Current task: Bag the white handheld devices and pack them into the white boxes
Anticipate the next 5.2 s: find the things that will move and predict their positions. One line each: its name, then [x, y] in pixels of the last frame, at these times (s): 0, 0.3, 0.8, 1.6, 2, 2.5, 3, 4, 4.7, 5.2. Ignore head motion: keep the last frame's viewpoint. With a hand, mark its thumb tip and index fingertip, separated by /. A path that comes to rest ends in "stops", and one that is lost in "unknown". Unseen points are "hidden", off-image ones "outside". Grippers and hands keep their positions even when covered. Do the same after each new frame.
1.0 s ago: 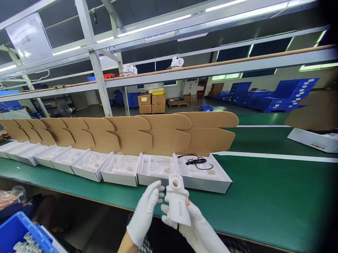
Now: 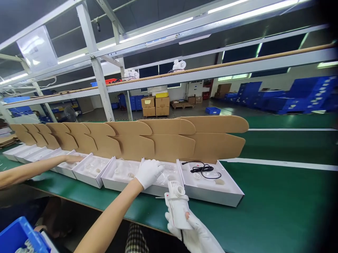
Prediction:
white handheld device with red pads: [178, 205] [168, 203] [175, 200] [174, 202] [171, 206] [168, 205] [176, 204] [179, 194] [181, 201] [178, 193]
clear plastic bag: [165, 174] [166, 174] [163, 179] [159, 173] [156, 183] [156, 180] [157, 178] [179, 188] [181, 200] [178, 193]
white box with brown lid: [209, 181] [209, 181] [209, 181] [209, 181] [209, 181] [209, 181] [209, 181] [209, 181] [209, 181] [216, 154]
left hand: [161, 171]/[163, 169] [166, 173]/[164, 171] [163, 176]/[160, 180] [163, 195]/[167, 193] [151, 201]/[153, 202] [152, 192]/[154, 193] [162, 202]/[169, 202] [175, 225]/[177, 230] [173, 195]/[186, 197] unknown
right hand: [188, 207]/[176, 202] [172, 209]/[165, 197] [173, 211]/[184, 194] [179, 202]/[177, 196] [176, 199]/[169, 208] [175, 202]/[165, 200] [177, 204]/[177, 198] [192, 199]/[179, 186] unknown

